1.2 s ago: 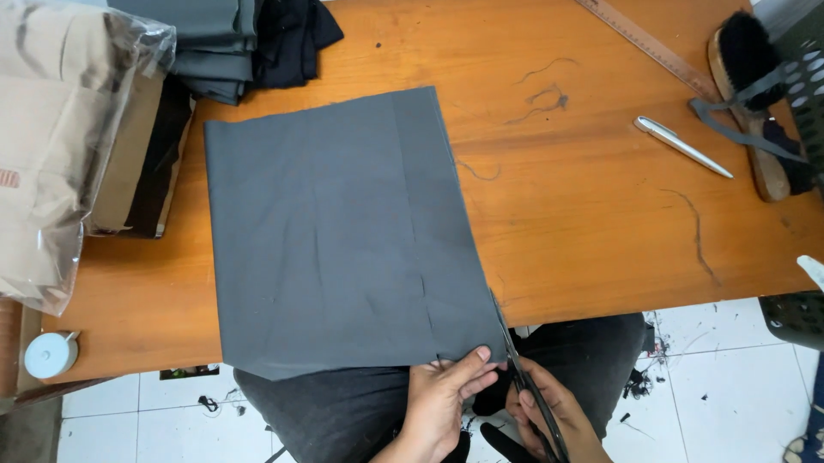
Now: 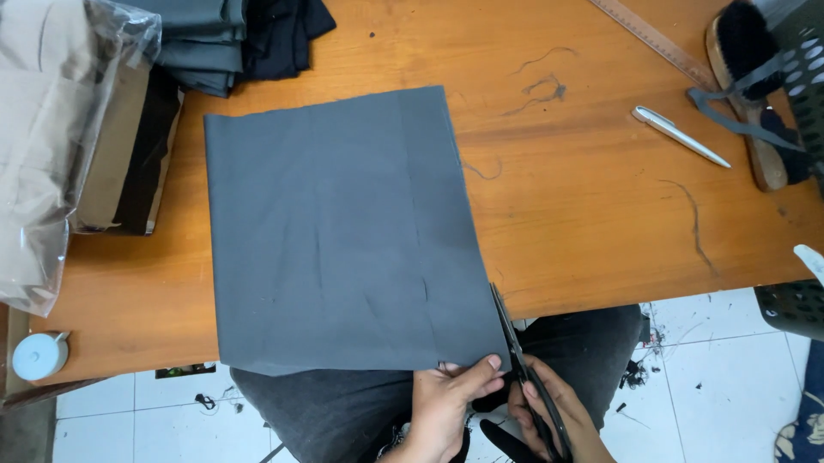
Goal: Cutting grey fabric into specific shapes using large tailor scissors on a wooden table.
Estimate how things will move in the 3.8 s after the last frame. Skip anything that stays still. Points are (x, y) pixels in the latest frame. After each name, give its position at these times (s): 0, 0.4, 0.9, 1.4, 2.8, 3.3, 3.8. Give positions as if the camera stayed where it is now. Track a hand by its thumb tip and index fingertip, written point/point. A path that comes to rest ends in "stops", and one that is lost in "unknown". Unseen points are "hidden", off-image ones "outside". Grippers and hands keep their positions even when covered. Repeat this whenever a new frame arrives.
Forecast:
grey fabric piece: (350, 237) (361, 247) (363, 253) (364, 255) (350, 250) (357, 252) (354, 231)
large black tailor scissors: (519, 363) (519, 358) (517, 357) (517, 360) (582, 292) (500, 117) (429, 19)
left hand: (496, 358)/(483, 337) (504, 374)/(496, 359) (504, 386)/(492, 371) (505, 390)/(494, 373) (372, 194)/(343, 162) (357, 171)/(341, 166) (284, 93)/(284, 103)
right hand: (519, 375)/(501, 362) (515, 368)/(497, 358) (511, 370)/(493, 351) (510, 370)/(490, 353) (595, 300)/(549, 291) (489, 155)/(505, 109) (409, 68)/(421, 19)

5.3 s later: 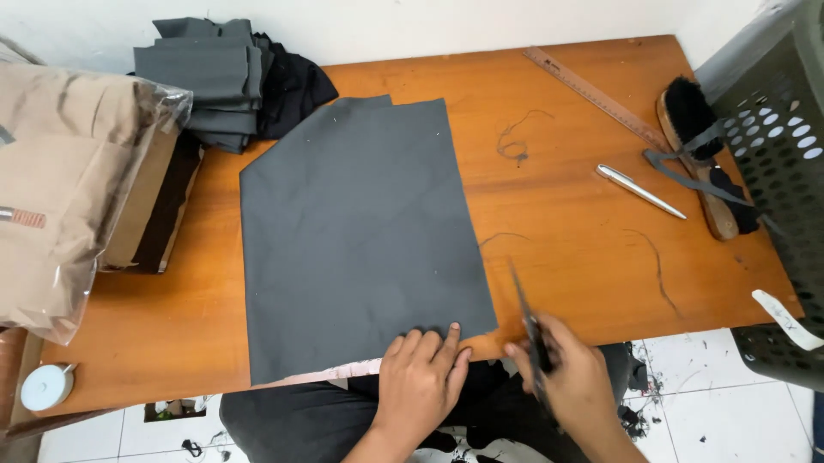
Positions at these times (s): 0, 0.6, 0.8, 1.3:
large black tailor scissors: (533, 334) (517, 290) (533, 300) (544, 395)
left hand: (469, 349)/(458, 326) (486, 387)/(481, 352) (468, 332)/(469, 339) (495, 312)/(492, 315)
right hand: (508, 348)/(520, 323) (488, 311)/(502, 284) (498, 324)/(511, 294) (533, 400)/(514, 381)

